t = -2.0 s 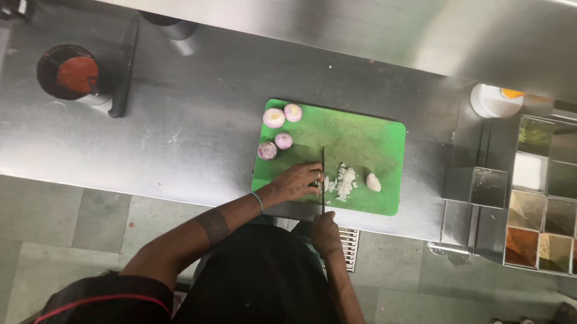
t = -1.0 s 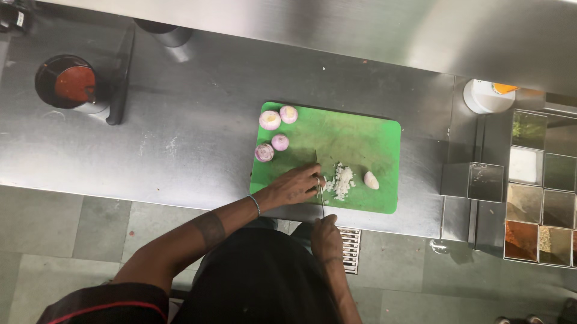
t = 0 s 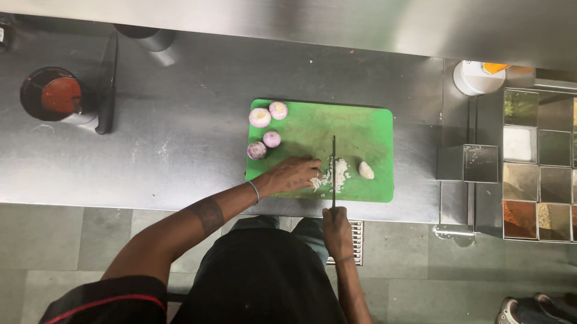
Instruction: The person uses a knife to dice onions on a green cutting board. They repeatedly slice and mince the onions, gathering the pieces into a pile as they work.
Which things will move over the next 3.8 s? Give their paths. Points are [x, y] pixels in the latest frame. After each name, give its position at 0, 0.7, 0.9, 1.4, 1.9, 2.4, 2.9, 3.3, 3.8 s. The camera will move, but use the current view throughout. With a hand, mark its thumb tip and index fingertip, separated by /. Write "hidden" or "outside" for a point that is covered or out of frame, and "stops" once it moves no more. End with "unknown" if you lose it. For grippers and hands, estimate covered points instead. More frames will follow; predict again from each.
black-handled kitchen knife: [334, 180] [350, 171] [334, 179] [323, 188] [323, 189] [323, 183] [320, 186] [315, 184] [316, 182]
left hand: [313, 188]/[320, 179] [311, 190]/[316, 174] [316, 189]/[319, 182] [318, 187]/[318, 181] [317, 185]/[316, 182] [313, 190]/[314, 177] [313, 185]/[314, 179] [313, 189]/[311, 181] [307, 184]/[308, 179]
right hand: [327, 212]/[333, 212] [333, 200]/[334, 205] [326, 208]/[329, 212] [319, 221]/[325, 223] [318, 223]/[325, 216] [320, 216]/[329, 215] [314, 216]/[328, 214] [317, 211]/[325, 212] [306, 216]/[314, 209]

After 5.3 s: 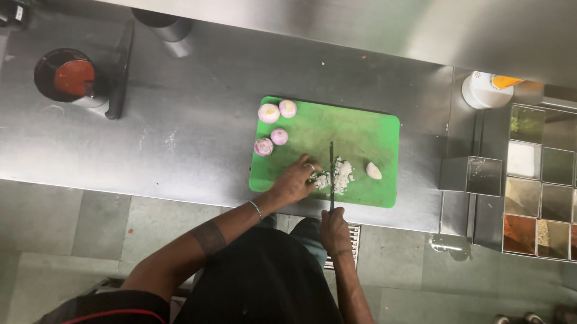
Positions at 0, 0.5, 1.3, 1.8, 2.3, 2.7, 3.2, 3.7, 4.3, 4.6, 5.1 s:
black-handled kitchen knife: [332, 183] [320, 185] [316, 182] [318, 176] [301, 182] [319, 185] [309, 178] [326, 178] [333, 183] [316, 181] [339, 182]
peeled onion half: [373, 171] [373, 171] [373, 171] [373, 171] [373, 171] [373, 171] [366, 164] [309, 169] [315, 173] [303, 151] [301, 166]
pile of diced onion: [341, 176] [340, 176] [340, 176] [340, 176] [323, 171] [348, 178] [338, 186] [341, 175] [350, 177] stops
left hand: [312, 184]/[317, 170] [315, 187]/[316, 182] [310, 183]/[309, 178] [303, 171]/[303, 163] [307, 157]/[308, 143] [348, 172]/[353, 156] [362, 170]/[367, 163] [307, 163]/[306, 161] [310, 182]/[320, 169] [307, 159]/[298, 139] [303, 173]/[294, 155]
right hand: [325, 212]/[333, 214] [315, 215]/[328, 211] [313, 216]/[319, 213] [310, 213]/[318, 203] [295, 208]/[302, 199] [318, 212]/[322, 211] [307, 209]/[311, 208] [320, 206]/[324, 208] [326, 210]/[328, 217] [309, 211]/[310, 213] [329, 210]/[330, 216]

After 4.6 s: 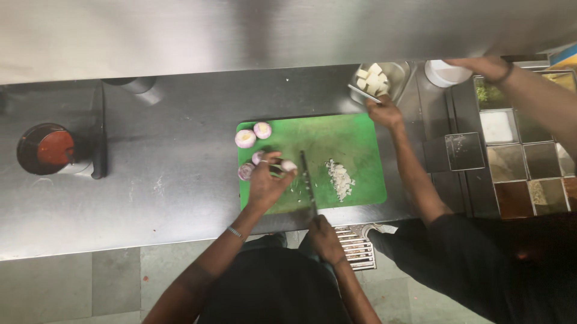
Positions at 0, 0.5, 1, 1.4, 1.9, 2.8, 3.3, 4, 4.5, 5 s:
black-handled kitchen knife: [310, 191] [333, 186] [328, 184] [324, 191] [329, 194] [326, 188] [322, 192] stops
peeled onion half: [288, 167] [289, 182] [315, 191] [316, 192] [318, 191] [318, 187] [317, 190] stops
left hand: [295, 173]/[282, 156] [294, 187]/[282, 172] [317, 198]/[313, 182] [316, 200]/[319, 189] [317, 200]/[319, 189] [318, 198]/[319, 188] [318, 202]/[318, 192] stops
right hand: [310, 221]/[312, 223] [330, 216]/[333, 221] [327, 210]/[334, 215] [328, 222]/[335, 224] [324, 226]/[330, 225] [322, 222]/[333, 216] [324, 220]/[333, 212] [327, 221]/[327, 211] [322, 217]/[336, 215] [323, 219]/[340, 213]

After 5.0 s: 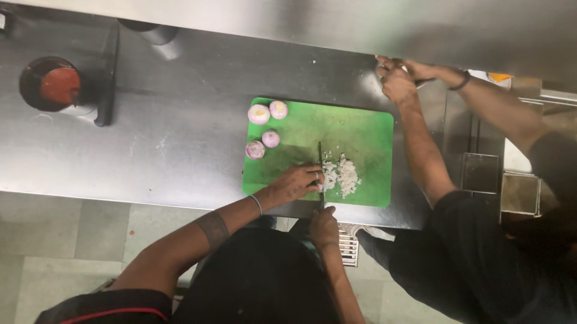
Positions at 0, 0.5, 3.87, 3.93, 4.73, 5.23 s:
black-handled kitchen knife: [321, 183] [324, 189] hidden hidden hidden [335, 154]

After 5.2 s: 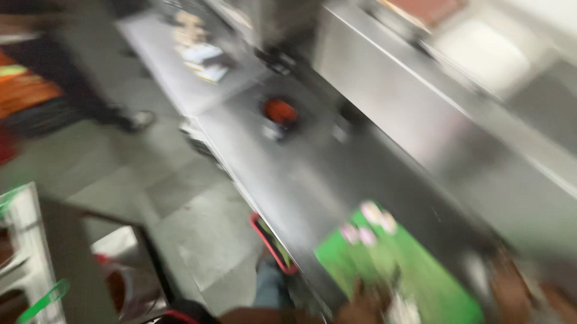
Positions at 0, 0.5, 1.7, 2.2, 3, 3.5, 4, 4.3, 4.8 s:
black-handled kitchen knife: [394, 293] [373, 306] [380, 305] [359, 302] [358, 298] [341, 295] [344, 289] [345, 286] [350, 295]
left hand: [390, 310]/[388, 276] outside/[383, 290] [361, 303]/[372, 284] [351, 301]/[361, 291] [350, 300]/[359, 289] [337, 283]/[349, 274] [338, 274]/[345, 266] [343, 293]/[349, 285] [349, 297]/[362, 292]
right hand: [380, 284]/[386, 286] outside outside outside outside [320, 300]/[329, 306] [319, 305]/[329, 307] [315, 317]/[326, 317] [332, 321]/outside

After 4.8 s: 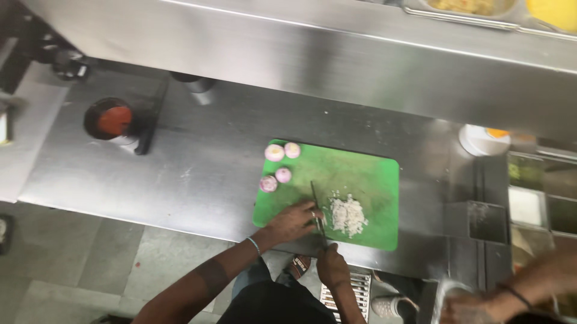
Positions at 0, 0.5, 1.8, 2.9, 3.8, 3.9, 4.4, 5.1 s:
black-handled kitchen knife: [320, 221] [322, 221] [336, 206] [339, 213] [332, 223] [330, 222] [331, 221] [328, 225]
right hand: [319, 251]/[327, 251] [325, 250]/[334, 252] [326, 239]/[336, 241] [332, 243]/[340, 247] [329, 253]/[336, 253] [330, 252]/[337, 253] [326, 253]/[337, 245] [329, 257]/[340, 256]

